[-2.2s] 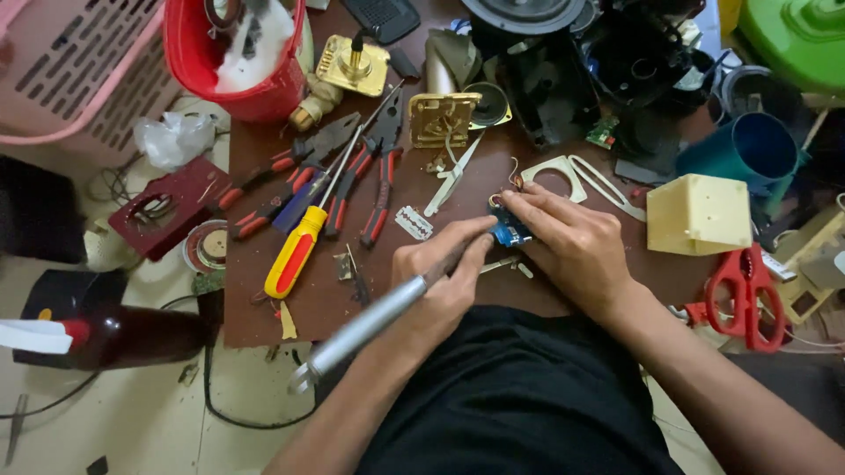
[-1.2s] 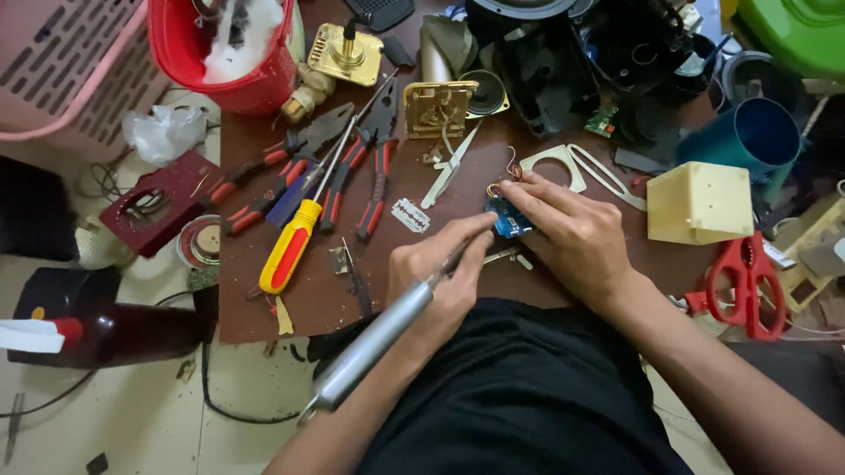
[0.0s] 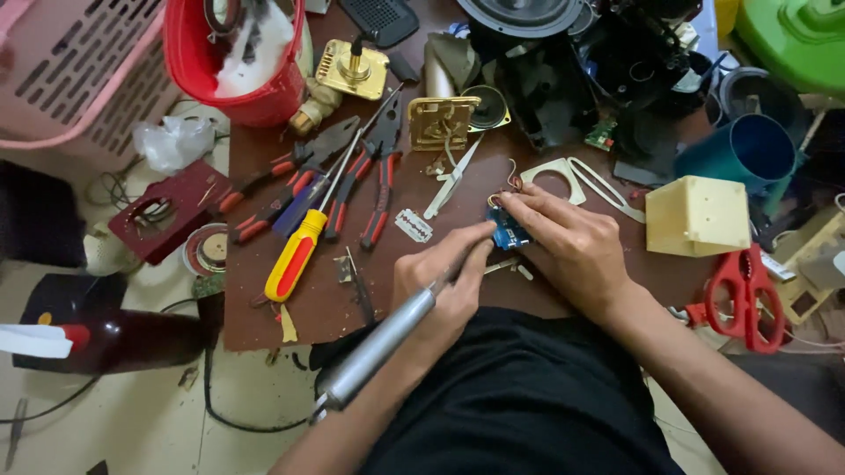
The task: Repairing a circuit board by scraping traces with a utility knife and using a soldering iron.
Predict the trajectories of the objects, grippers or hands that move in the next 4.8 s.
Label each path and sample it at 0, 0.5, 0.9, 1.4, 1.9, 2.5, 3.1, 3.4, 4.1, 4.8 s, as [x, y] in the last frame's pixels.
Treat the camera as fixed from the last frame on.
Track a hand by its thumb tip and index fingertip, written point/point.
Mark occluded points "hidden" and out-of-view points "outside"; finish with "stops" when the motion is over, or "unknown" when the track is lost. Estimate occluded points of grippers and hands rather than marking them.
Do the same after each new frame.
steel-handled knife: [409, 317] [404, 317] [403, 329] [411, 288] [474, 334] [474, 329] [488, 332] [414, 279] [402, 209] [401, 176]
blue circuit board: [510, 228] [510, 228] [510, 226] [515, 211] [516, 205] [518, 202] [521, 202] [526, 203] [535, 193] [535, 193]
left hand: [488, 238]/[501, 228] [486, 238]/[502, 224] [489, 247]/[504, 233] [480, 229]/[482, 192] [487, 246]/[506, 229] [488, 246]/[506, 234] [510, 248]/[510, 235] [500, 206]/[501, 198] [485, 174]/[482, 184] [490, 181]/[477, 172]
right hand: [518, 237]/[499, 199] [519, 234]/[502, 196] [518, 233]/[500, 197] [517, 225]/[509, 174] [506, 224]/[513, 164] [502, 229]/[510, 170] [508, 226]/[514, 169] [508, 223]/[521, 165] [542, 164]/[530, 179] [526, 209]/[515, 209]

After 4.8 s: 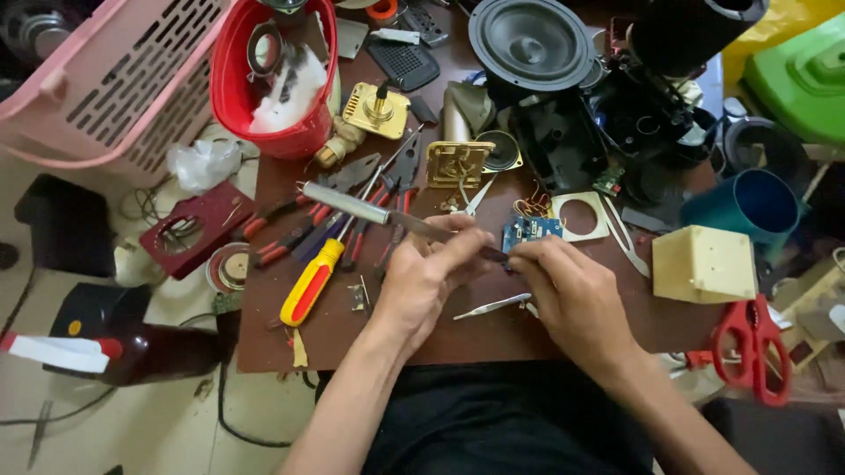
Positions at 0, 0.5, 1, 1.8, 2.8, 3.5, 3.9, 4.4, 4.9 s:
steel-handled knife: [403, 220] [383, 229] [376, 221] [382, 214] [481, 370] [484, 372] [478, 371] [469, 364] [459, 354]
blue circuit board: [532, 237] [532, 237] [532, 237] [522, 256] [525, 253] stops
left hand: [484, 231]/[476, 220] [474, 245]/[471, 233] [469, 244]/[465, 233] [486, 243]/[485, 231] [492, 284]/[508, 275] [499, 282]/[508, 275] [500, 286]/[507, 277] [494, 282]/[508, 274] [492, 278]/[504, 273]
right hand: [520, 258]/[509, 258] [517, 257]/[503, 266] [516, 252]/[497, 255] [518, 264]/[543, 239] [508, 276]/[525, 220] stops

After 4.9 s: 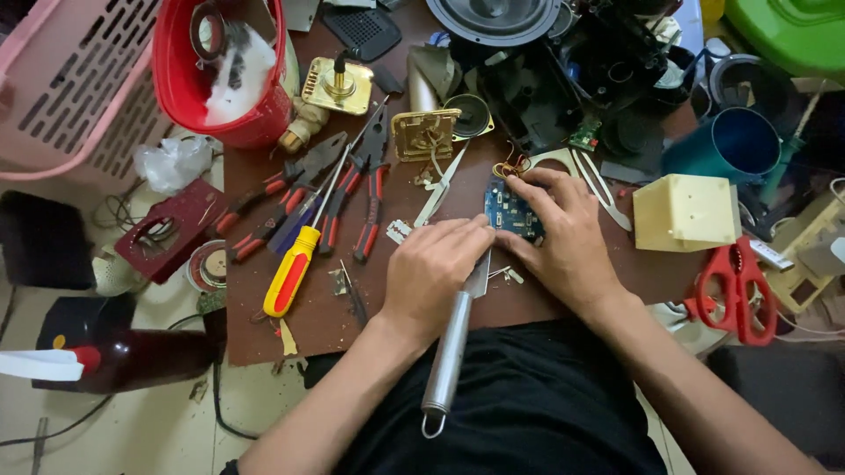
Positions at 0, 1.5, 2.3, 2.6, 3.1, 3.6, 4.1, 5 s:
steel-handled knife: [457, 322] [437, 295] [423, 279] [419, 277] [424, 286] [431, 295] [440, 299] [435, 293]
left hand: [481, 242]/[492, 235] [479, 231]/[488, 226] [482, 232]/[484, 228] [478, 225]/[485, 222] [476, 231]/[481, 229] stops

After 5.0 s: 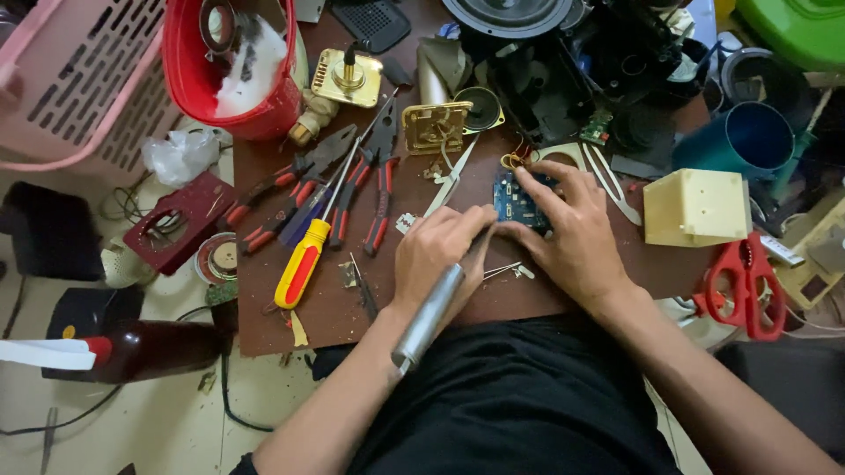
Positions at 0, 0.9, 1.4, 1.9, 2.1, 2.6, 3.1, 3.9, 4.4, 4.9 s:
steel-handled knife: [444, 288] [446, 289] [448, 304] [459, 314] [462, 312] [464, 307] [468, 317] [466, 323] [444, 304] [415, 275]
left hand: [489, 227]/[494, 226] [487, 230]/[498, 223] [490, 243]/[502, 235] [482, 254]/[496, 235] [482, 247]/[496, 232] [484, 245]/[497, 226] [486, 240]/[498, 234] [483, 242]/[494, 241] [478, 250]/[491, 233] [485, 229]/[490, 227]

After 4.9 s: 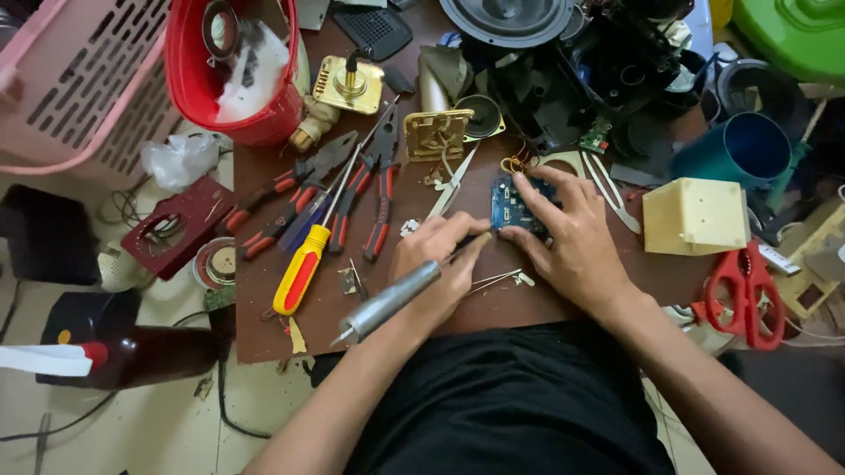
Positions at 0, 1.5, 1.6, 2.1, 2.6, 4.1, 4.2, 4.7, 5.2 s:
steel-handled knife: [416, 281] [323, 186] stops
double-edged razor blade: [411, 230] [411, 230] [411, 230] [429, 244] [432, 247] [477, 229] [477, 228] [483, 222] [488, 216]
left hand: [487, 235]/[491, 233] [424, 140]/[436, 177] [448, 189]/[445, 202] [419, 247]/[424, 235] [415, 243]/[432, 244] [471, 237]/[480, 224] [470, 240]/[482, 225] [478, 218]/[482, 216] [481, 215]/[488, 216]
right hand: [504, 230]/[512, 173] [497, 244]/[513, 181] [496, 244]/[512, 181] [494, 243]/[512, 182] [494, 245]/[512, 180] [496, 244]/[510, 190] stops

